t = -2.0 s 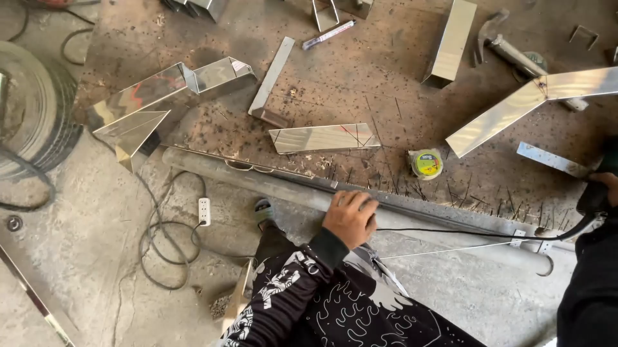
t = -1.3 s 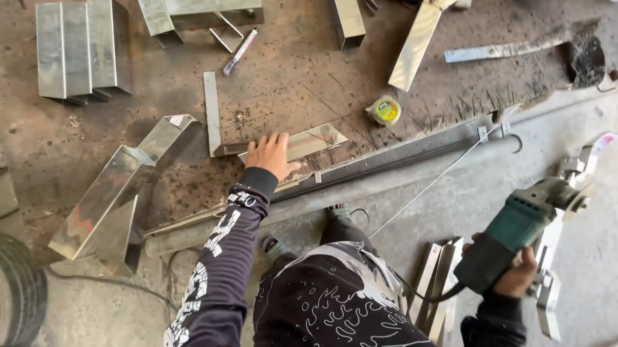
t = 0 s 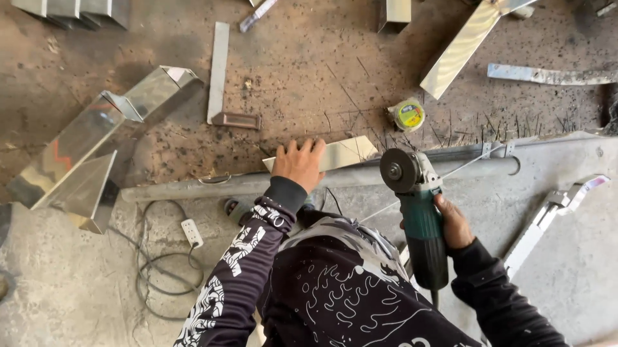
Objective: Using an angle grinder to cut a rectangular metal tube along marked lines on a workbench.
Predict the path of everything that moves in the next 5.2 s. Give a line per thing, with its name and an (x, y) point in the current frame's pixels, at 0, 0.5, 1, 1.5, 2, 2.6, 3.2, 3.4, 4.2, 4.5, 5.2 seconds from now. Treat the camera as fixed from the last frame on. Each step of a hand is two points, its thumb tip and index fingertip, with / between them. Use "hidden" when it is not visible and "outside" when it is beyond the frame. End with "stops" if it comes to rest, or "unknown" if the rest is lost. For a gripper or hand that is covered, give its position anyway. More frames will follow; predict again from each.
teal angle grinder: (418, 212) (408, 208) (404, 206) (405, 205) (405, 203) (412, 209) (407, 210) (406, 211) (405, 209) (404, 206) (404, 201)
left hand: (321, 173)/(317, 145) (319, 173)/(318, 145) (319, 175)/(318, 145) (319, 176)/(318, 145) (320, 175)/(318, 145) (316, 159)/(315, 140) (313, 149)/(317, 146) stops
right hand: (428, 192)/(407, 190) (387, 209)/(402, 206) (383, 209)/(399, 205) (383, 207)/(398, 205) (385, 205)/(400, 202) (397, 210)/(408, 206) (386, 208)/(401, 206) (386, 209)/(399, 206) (386, 208)/(401, 206) (384, 205)/(399, 205) (384, 199)/(400, 199)

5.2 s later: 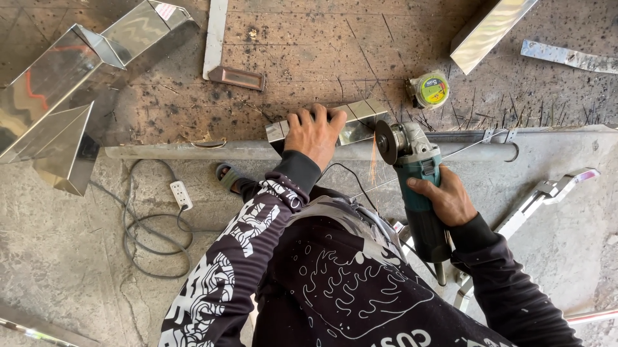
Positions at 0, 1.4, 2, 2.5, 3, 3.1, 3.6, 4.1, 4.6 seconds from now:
teal angle grinder: (419, 185) (418, 181) (418, 178) (418, 178) (435, 197) (437, 203) (426, 206) (422, 195) (420, 191)
short marked rectangular steel tube: (329, 125) (328, 124) (329, 128) (329, 127) (330, 121) (335, 113) (338, 124) stops
left hand: (326, 117)/(328, 114) (326, 123)/(327, 117) (325, 123)/(327, 115) (325, 121)/(326, 116) (332, 145)/(331, 97) (331, 130)/(331, 85) (338, 144)/(332, 107) (337, 146)/(334, 114) (336, 146)/(335, 113)
right hand: (398, 181)/(413, 182) (395, 181)/(411, 178) (395, 178)/(411, 175) (396, 178)/(412, 175) (453, 181)/(421, 181) (456, 188)/(422, 185) (453, 191)/(439, 188) (405, 191)/(415, 191) (402, 186)/(415, 186)

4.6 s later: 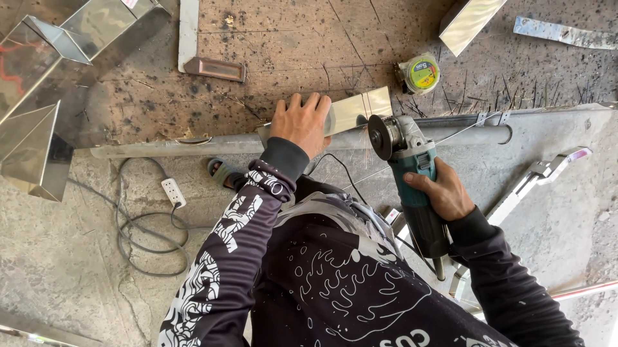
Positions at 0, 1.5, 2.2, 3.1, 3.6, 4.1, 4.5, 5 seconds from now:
teal angle grinder: (413, 180) (415, 189) (411, 188) (414, 178) (412, 184) (415, 174) (416, 171) (417, 167)
right hand: (394, 177)/(408, 175) (396, 182)/(410, 185) (391, 185)/(407, 186) (391, 175)/(407, 177) (390, 180)/(407, 185) (389, 172)/(408, 176) (392, 168)/(409, 173) (389, 164)/(405, 166)

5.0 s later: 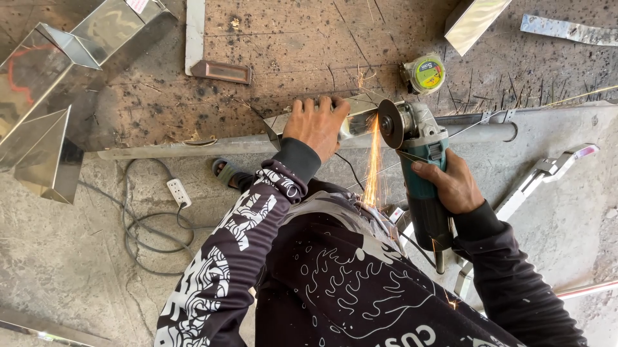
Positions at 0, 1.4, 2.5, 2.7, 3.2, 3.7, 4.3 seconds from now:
right hand: (395, 165)/(411, 167) (395, 175)/(409, 174) (399, 172)/(413, 174) (399, 170)/(413, 171) (402, 160)/(415, 159) (399, 166)/(413, 166) (404, 175)/(410, 170)

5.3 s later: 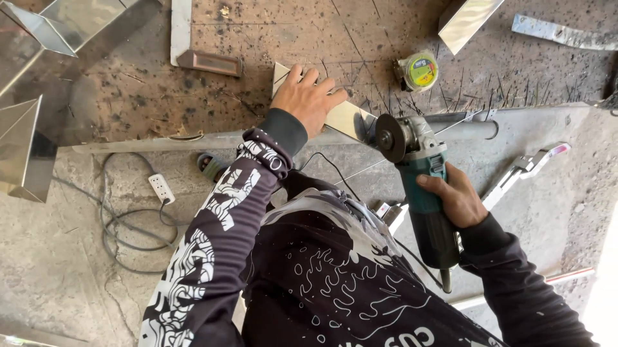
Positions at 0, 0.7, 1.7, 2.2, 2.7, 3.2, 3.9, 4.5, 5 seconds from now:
teal angle grinder: (423, 184) (422, 183) (423, 183) (421, 180) (428, 185) (431, 177) (430, 172) (428, 168) (427, 165)
left hand: (320, 118)/(340, 96) (323, 109)/(342, 98) (324, 107)/(342, 96) (325, 108)/(343, 96) (318, 116)/(343, 88) (328, 136)/(338, 89) (325, 116)/(335, 92) (323, 111)/(335, 90) (327, 122)/(336, 92)
right hand: (405, 179)/(412, 183) (419, 174)/(416, 173) (418, 174)/(414, 172) (416, 171)/(413, 171) (426, 176)/(419, 177) (426, 168)/(422, 167) (424, 164)/(422, 164) (422, 159)/(419, 158) (421, 156)/(419, 157)

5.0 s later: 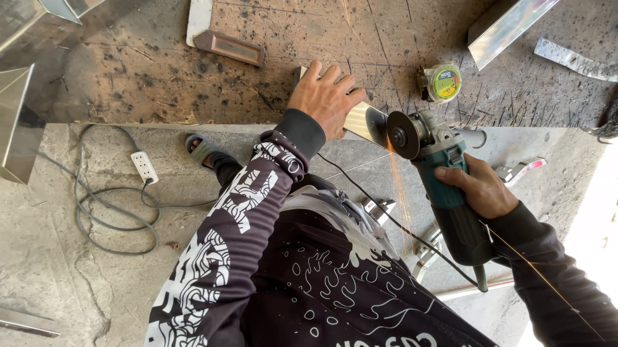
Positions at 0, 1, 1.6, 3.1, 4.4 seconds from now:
teal angle grinder: (442, 179) (441, 171) (438, 164) (445, 183) (444, 175)
right hand: (439, 171)/(434, 170) (436, 163)/(432, 161) (434, 155)/(429, 156) (438, 175)/(437, 176) (437, 168)/(436, 172)

